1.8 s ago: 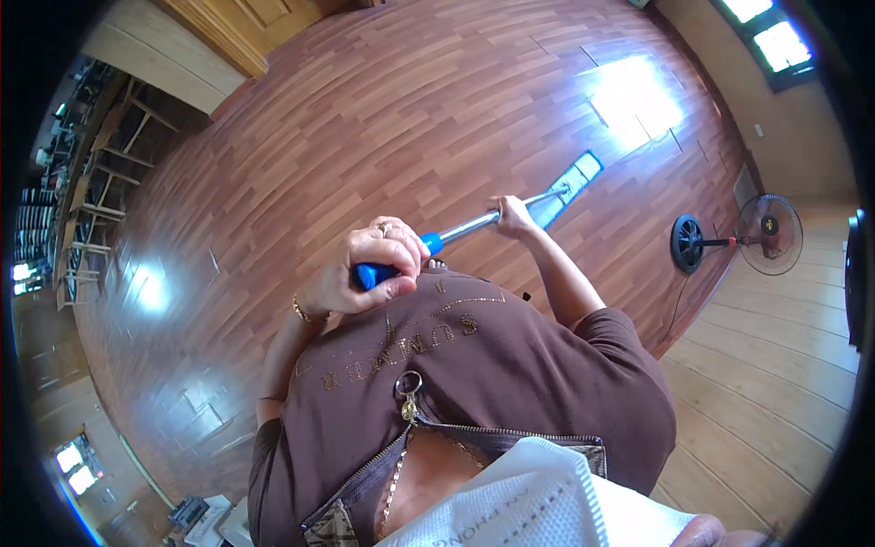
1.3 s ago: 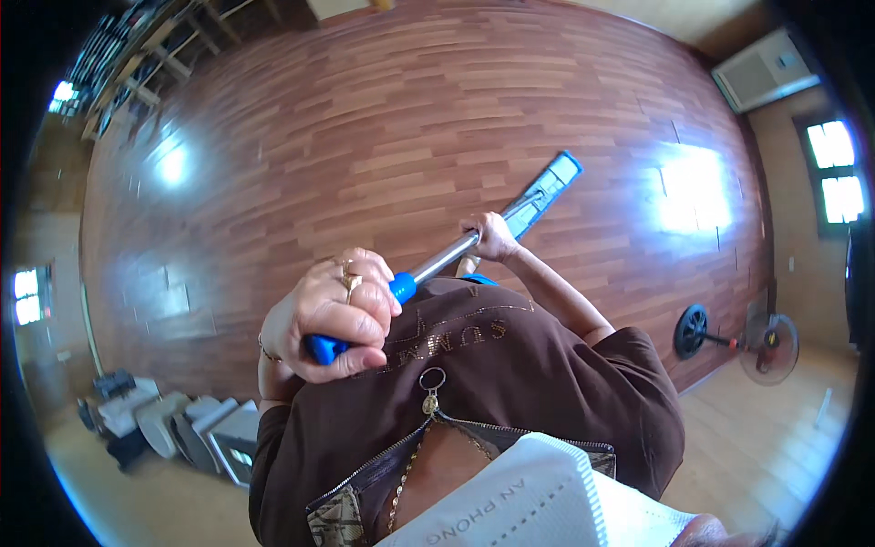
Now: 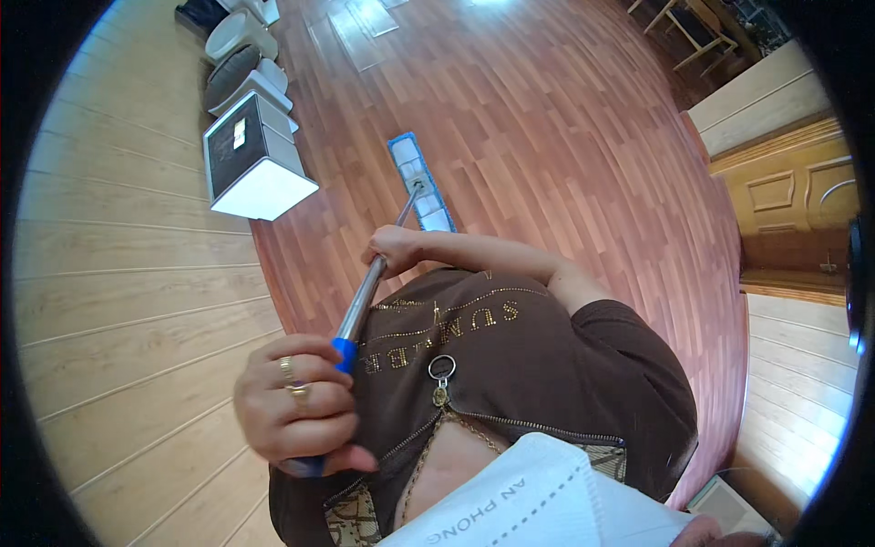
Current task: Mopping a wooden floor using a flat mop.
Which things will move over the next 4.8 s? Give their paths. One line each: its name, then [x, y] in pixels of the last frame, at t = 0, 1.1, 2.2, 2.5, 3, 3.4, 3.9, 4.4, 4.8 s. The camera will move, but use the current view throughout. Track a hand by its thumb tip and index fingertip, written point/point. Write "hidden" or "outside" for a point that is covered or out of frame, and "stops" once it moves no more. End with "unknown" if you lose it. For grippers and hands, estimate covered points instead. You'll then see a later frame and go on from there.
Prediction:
flat mop with blue head and metal pole: [379, 264] [537, 223] [581, 418] [564, 428] [563, 416] [594, 406] [631, 358] [615, 417] [597, 409]
left hand: [382, 465]/[346, 423] [358, 238]/[406, 198] [597, 373]/[608, 381] [619, 379]/[626, 389] [656, 381]/[652, 394] [645, 393]/[648, 398] [620, 436]/[656, 418] [576, 407]/[588, 394] [575, 407]/[575, 397]
right hand: [380, 278]/[383, 266] [500, 232]/[502, 225] [562, 392]/[561, 397] [549, 402]/[541, 407] [539, 380]/[534, 384] [560, 369]/[562, 373] [584, 308]/[599, 302] outside outside

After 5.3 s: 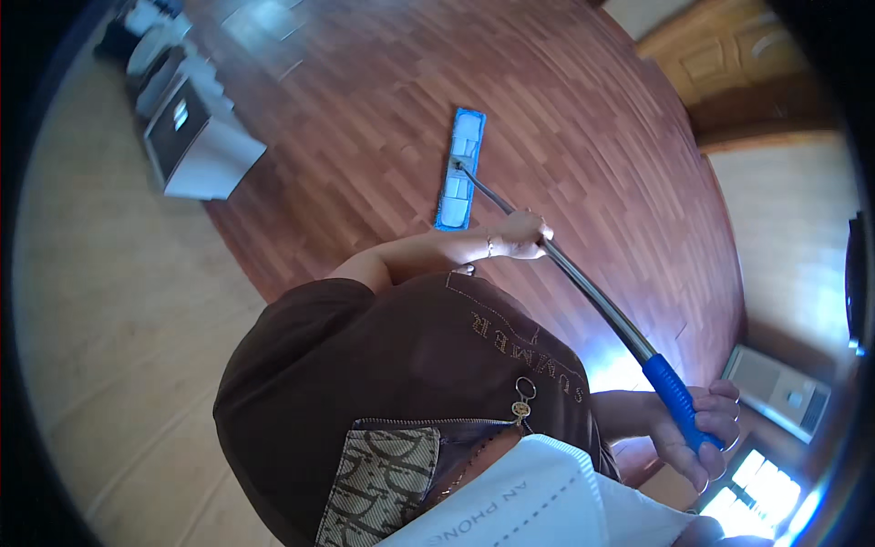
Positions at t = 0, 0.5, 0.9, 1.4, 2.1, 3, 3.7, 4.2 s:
flat mop with blue head and metal pole: [550, 249] [436, 241] [381, 268] [372, 225] [528, 235] [558, 251] [466, 144] [375, 168]
left hand: [538, 248]/[533, 244] [446, 240]/[441, 239] [396, 256]/[386, 264] [383, 213]/[371, 221] [517, 237]/[515, 234] [541, 252]/[540, 249] [465, 149]/[454, 145] [377, 164]/[366, 171]
right hand: [689, 496]/[701, 447] [730, 337]/[701, 300] [614, 288]/[595, 285] [529, 339]/[525, 324] [532, 444]/[562, 410] [564, 465]/[595, 428] [557, 254]/[568, 248] [510, 222]/[514, 214]

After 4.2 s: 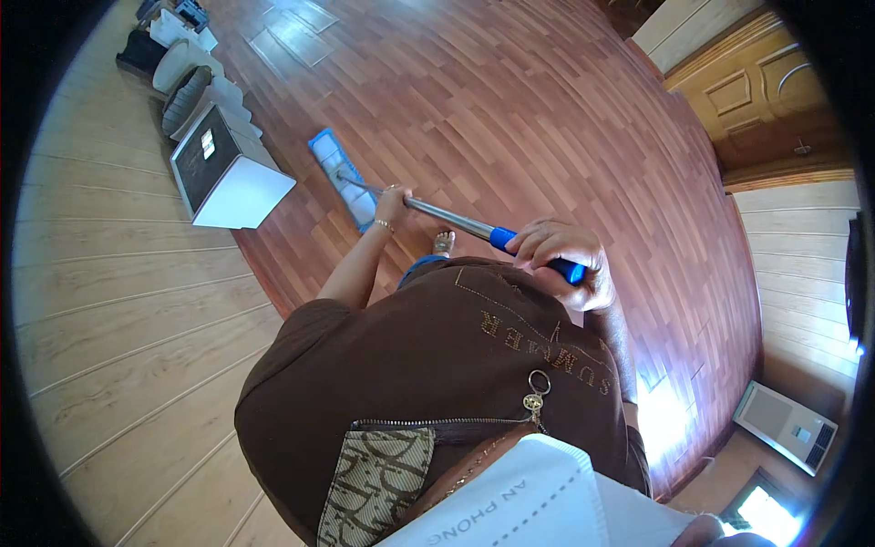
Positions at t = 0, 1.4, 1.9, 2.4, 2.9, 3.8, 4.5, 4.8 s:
flat mop with blue head and metal pole: [413, 204] [593, 365] [600, 330] [572, 210] [489, 157] [455, 188] [577, 243] [589, 289]
left hand: [415, 196]/[404, 201] [561, 368]/[569, 357] [584, 325]/[588, 329] [572, 211]/[565, 207] [491, 160]/[482, 159] [463, 197]/[450, 197] [567, 261]/[564, 250] [573, 304]/[573, 296]
right hand: [534, 274]/[537, 267] [538, 522]/[582, 510] [575, 424]/[578, 429] [562, 300]/[579, 297] [526, 239]/[536, 216] [573, 255]/[576, 253] [550, 386]/[578, 367] [541, 422]/[561, 416]

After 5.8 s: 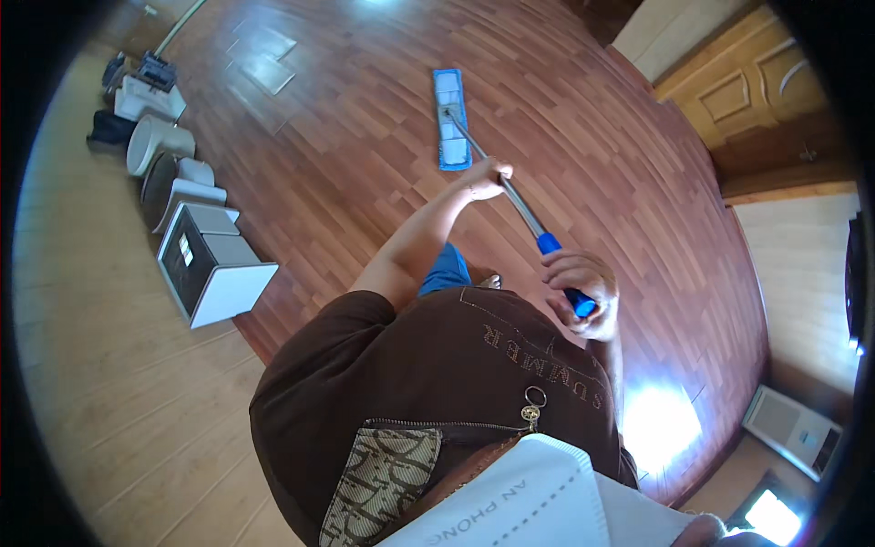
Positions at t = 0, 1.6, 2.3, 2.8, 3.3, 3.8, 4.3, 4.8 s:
flat mop with blue head and metal pole: [506, 183] [420, 185] [525, 179] [499, 196] [507, 182] [593, 274] [568, 369] [584, 369]
left hand: [508, 187]/[497, 180] [424, 179]/[414, 180] [532, 179]/[521, 173] [417, 326]/[469, 189] [407, 240]/[408, 207] [555, 251]/[598, 238] [568, 334]/[577, 346] [566, 351]/[570, 358]
right hand: [548, 294]/[557, 286] [495, 256]/[480, 245] [503, 271]/[514, 235] [488, 209]/[492, 191] [486, 183]/[486, 181] [563, 263]/[567, 262] [560, 355]/[554, 365] [576, 354]/[576, 361]

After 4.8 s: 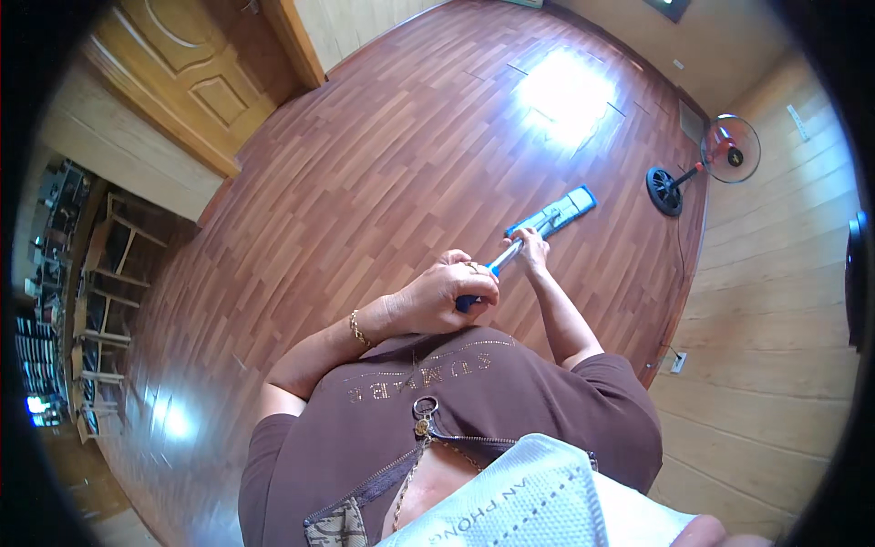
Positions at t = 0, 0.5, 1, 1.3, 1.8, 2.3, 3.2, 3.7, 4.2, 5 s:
flat mop with blue head and metal pole: [514, 249] [420, 234] [340, 316] [321, 339] [398, 215] [464, 228] [351, 251] [325, 355] [387, 445] [384, 349]
left hand: [484, 310]/[490, 306] [447, 316]/[449, 310] [447, 376]/[413, 367] [386, 490]/[319, 462] [416, 305]/[401, 289] [430, 292]/[430, 279] [403, 322]/[402, 318] [400, 373]/[395, 372] [499, 425]/[467, 448] [537, 520]/[517, 501]
right hand: [505, 242]/[513, 240] [410, 236]/[414, 228] [339, 331]/[340, 317] [333, 349]/[336, 336] [401, 222]/[402, 216] [460, 224]/[467, 224] [346, 253]/[351, 243] [324, 359]/[326, 353] [400, 443]/[390, 436] [395, 340]/[385, 333]

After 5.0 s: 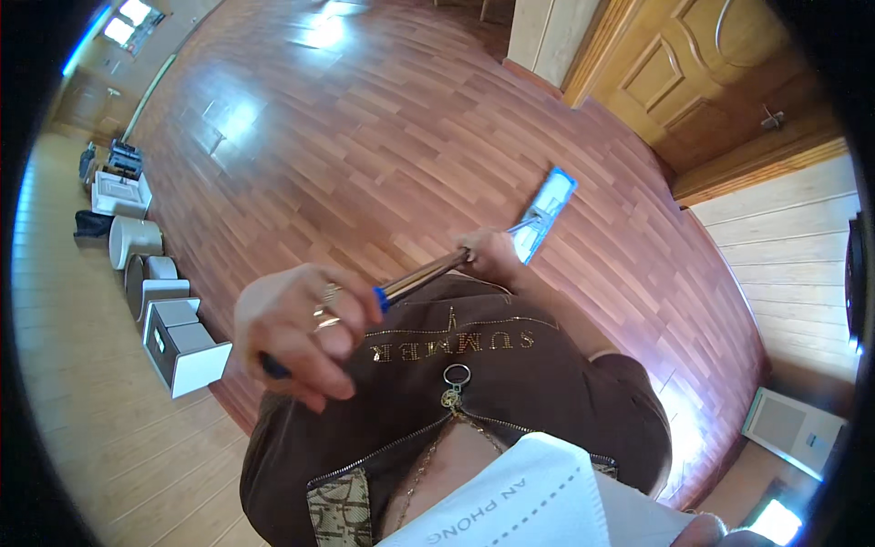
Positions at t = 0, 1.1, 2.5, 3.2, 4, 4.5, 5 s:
flat mop with blue head and metal pole: [459, 257] [489, 162] [443, 134] [339, 200] [434, 204] [515, 203] [494, 284]
left hand: [318, 412]/[341, 394] [517, 286]/[542, 265] [460, 144]/[448, 141] [358, 198]/[350, 200] [465, 203]/[447, 206] [533, 217]/[525, 208] [506, 294]/[498, 288]
right hand: [456, 261]/[463, 251] [561, 195]/[553, 178] [466, 202]/[469, 189] [399, 231]/[384, 219] [475, 302]/[460, 289] [541, 288]/[555, 267] [643, 491]/[647, 433]

